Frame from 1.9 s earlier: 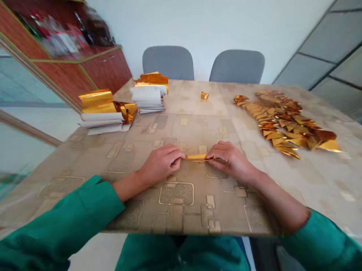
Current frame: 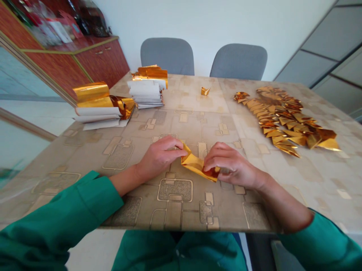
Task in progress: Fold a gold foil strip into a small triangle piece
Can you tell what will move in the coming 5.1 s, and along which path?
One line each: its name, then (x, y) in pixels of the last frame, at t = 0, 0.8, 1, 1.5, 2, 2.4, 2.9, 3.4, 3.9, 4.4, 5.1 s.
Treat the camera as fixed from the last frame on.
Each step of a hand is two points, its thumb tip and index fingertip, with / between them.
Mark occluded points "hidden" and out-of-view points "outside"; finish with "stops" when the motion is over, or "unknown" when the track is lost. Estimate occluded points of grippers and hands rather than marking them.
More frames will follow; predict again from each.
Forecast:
gold foil strip: (199, 166) (187, 168) (185, 168) (190, 163) (189, 161) (189, 159) (188, 157) (188, 158) (186, 159) stops
left hand: (184, 154)/(188, 156) (189, 155)/(192, 153) (190, 157)/(191, 158) (184, 176)/(181, 178) (179, 168)/(179, 173) (176, 161)/(175, 166) (180, 172)/(176, 174) (179, 170)/(175, 172) (178, 169)/(175, 172) (176, 169)/(171, 172) (176, 179)/(182, 175)
right hand: (209, 172)/(206, 174) (195, 163)/(188, 157) (195, 163)/(190, 157) (196, 161)/(196, 159) (198, 171)/(195, 164) (198, 169)/(195, 160) (193, 165)/(196, 163) (193, 164)/(195, 162) (191, 162)/(195, 165) (190, 162)/(196, 165) (194, 163)/(196, 160)

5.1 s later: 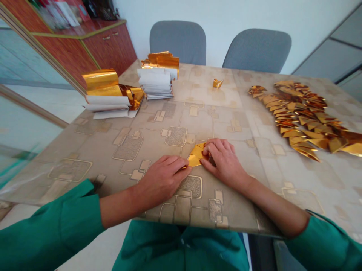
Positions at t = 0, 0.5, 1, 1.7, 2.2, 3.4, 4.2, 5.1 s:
gold foil strip: (196, 156) (197, 156) (200, 153) (198, 155) (202, 150) (200, 162) (199, 160) (198, 156)
left hand: (186, 175)/(191, 171) (184, 178)/(189, 172) (192, 166)/(191, 166) (194, 161)/(199, 146) (191, 155)/(191, 154) (190, 171)/(196, 170) (191, 166)/(191, 167) (195, 178)/(199, 164)
right hand: (203, 159)/(205, 156) (208, 159)/(207, 156) (207, 152)/(205, 154) (209, 146)/(209, 149) (211, 147)/(207, 146) (210, 169)/(203, 166) (210, 163)/(207, 164) (205, 153)/(206, 155)

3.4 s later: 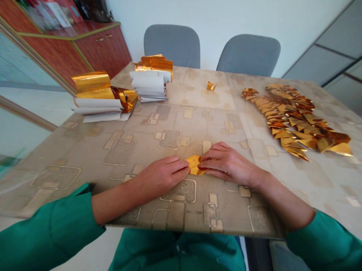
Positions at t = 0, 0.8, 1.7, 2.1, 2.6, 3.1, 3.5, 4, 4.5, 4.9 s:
gold foil strip: (195, 165) (193, 163) (193, 159) (193, 159) (194, 158) (194, 160) (198, 157) (198, 159) (195, 158) (194, 158)
left hand: (185, 175)/(190, 174) (185, 170)/(186, 170) (190, 182)/(194, 167) (189, 182)/(193, 167) (190, 183)/(193, 168) (190, 182)/(191, 169) (189, 183)/(191, 169) (189, 183)/(190, 171) (188, 185)/(190, 171) (181, 193)/(194, 167)
right hand: (204, 173)/(197, 169) (205, 166)/(201, 167) (199, 156)/(200, 157) (199, 155)/(199, 155) (196, 156)/(201, 152) (198, 156)/(196, 157) (207, 149)/(204, 146) (199, 151)/(203, 153) (200, 153)/(204, 155) (199, 156)/(204, 155)

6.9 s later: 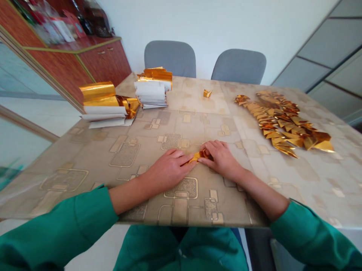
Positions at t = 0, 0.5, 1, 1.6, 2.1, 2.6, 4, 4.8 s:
gold foil strip: (196, 157) (194, 158) (195, 157) (198, 159) (193, 136) (193, 137) (197, 152) (199, 144)
left hand: (189, 170)/(195, 163) (193, 163)/(191, 158) (196, 161)/(193, 158) (194, 157)/(193, 159) (191, 137)/(186, 138) (195, 141)/(188, 135) (197, 153)/(191, 150) (199, 153)/(194, 153)
right hand: (199, 159)/(203, 155) (201, 155)/(199, 152) (202, 155)/(203, 155) (211, 148)/(210, 153) (190, 154)/(194, 153) (198, 147)/(199, 147) (202, 161)/(197, 158) (202, 151)/(206, 154)

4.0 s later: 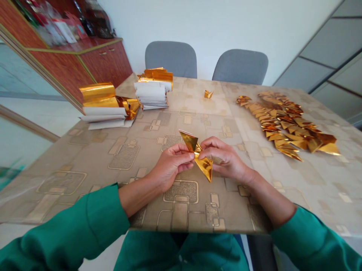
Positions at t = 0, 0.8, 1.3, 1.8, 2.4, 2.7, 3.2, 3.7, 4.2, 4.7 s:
gold foil strip: (197, 154) (199, 147) (194, 145) (194, 145) (196, 145) (196, 145) (192, 146) (193, 150) stops
left hand: (197, 155)/(191, 152) (200, 156)/(194, 156) (189, 145)/(184, 146) (195, 149)/(188, 150) (199, 153)/(192, 154) (201, 154)/(193, 155) (196, 152)/(193, 148) (201, 157)/(197, 154) (199, 152)/(195, 150) (200, 154)/(197, 150)
right hand: (203, 163)/(197, 161) (202, 154)/(207, 156) (206, 159)/(201, 153) (202, 157)/(203, 158) (197, 156)/(205, 158) (197, 155)/(205, 160) (199, 154)/(200, 155) (200, 157)/(203, 158) (200, 156)/(201, 150) (203, 154)/(206, 153)

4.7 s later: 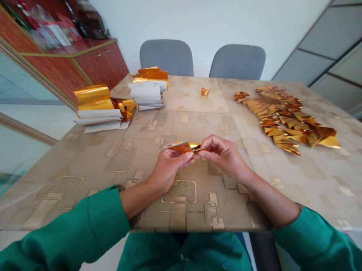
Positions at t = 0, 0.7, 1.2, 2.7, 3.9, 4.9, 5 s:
left hand: (196, 153)/(193, 149) (195, 151)/(190, 151) (197, 155)/(194, 153) (197, 154)/(192, 153) (194, 153)/(187, 153) stops
right hand: (200, 153)/(202, 152) (201, 155)/(203, 154) (199, 155)/(204, 155) (199, 153)/(206, 159) (196, 158)/(205, 162) (195, 161)/(201, 163) (196, 160)/(198, 162)

